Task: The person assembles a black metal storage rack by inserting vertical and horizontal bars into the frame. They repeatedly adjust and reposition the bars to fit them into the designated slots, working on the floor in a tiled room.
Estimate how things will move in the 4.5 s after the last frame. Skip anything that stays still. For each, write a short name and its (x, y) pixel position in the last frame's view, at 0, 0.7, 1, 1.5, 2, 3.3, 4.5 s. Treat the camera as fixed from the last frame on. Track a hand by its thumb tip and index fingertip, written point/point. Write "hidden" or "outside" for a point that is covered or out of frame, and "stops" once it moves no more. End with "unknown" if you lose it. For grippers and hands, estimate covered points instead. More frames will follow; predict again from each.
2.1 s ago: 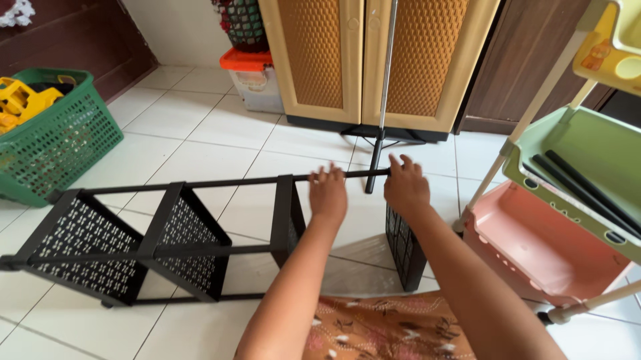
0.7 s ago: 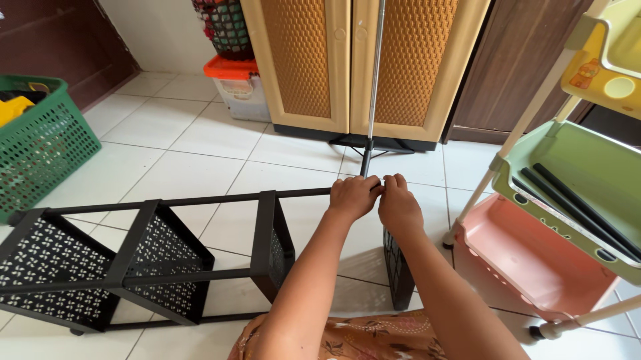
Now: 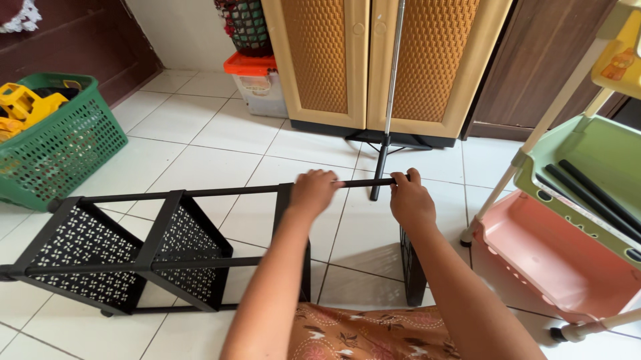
black tiered storage rack: (180, 250) (177, 250) (178, 250) (179, 249) (190, 242) stops
black perforated shelf tray: (412, 252) (410, 254) (410, 254) (415, 243) (419, 217) (411, 188) (420, 201)
black rack bar: (356, 183) (349, 183) (350, 184) (352, 184) (342, 173) stops
left hand: (342, 184)/(333, 183) (319, 188)/(311, 187) (319, 188)/(310, 187) (319, 188)/(310, 188) (360, 189)/(366, 175) (382, 236)/(385, 222) (466, 241)/(479, 224)
right hand: (392, 187)/(393, 177) (396, 192)/(396, 170) (395, 189)/(418, 169) (405, 183)/(423, 184) (406, 189)/(419, 172) (396, 232)/(389, 227) (488, 269)/(507, 251)

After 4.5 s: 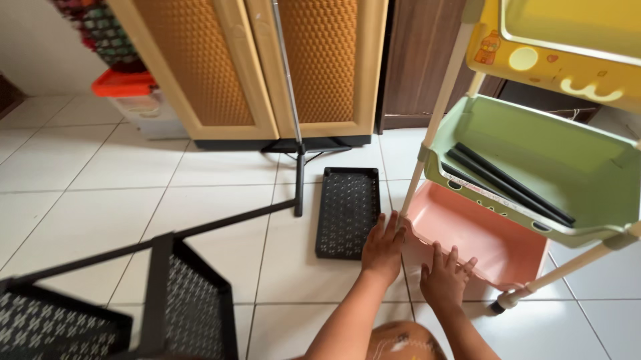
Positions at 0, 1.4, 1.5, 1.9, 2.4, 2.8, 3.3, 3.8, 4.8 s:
black tiered storage rack: (110, 305) (110, 305) (110, 305) (110, 305) (97, 313) (151, 294) stops
black rack bar: (238, 218) (238, 218) (238, 218) (238, 218) (288, 213) (346, 223) (350, 221) (348, 222) (343, 221)
left hand: (394, 246)/(404, 226) (357, 204)/(356, 183) (327, 206)/(324, 186) (187, 218)/(179, 199) (233, 218)/(221, 213) (283, 214)/(276, 216) (276, 215)/(275, 217) stops
right hand: (422, 266)/(436, 243) (359, 219)/(369, 189) (321, 217)/(333, 183) (222, 239)/(208, 210) (265, 222)/(242, 209) (328, 232)/(304, 211) (311, 224)/(298, 211) (295, 227)/(291, 210) (285, 224)/(278, 212)

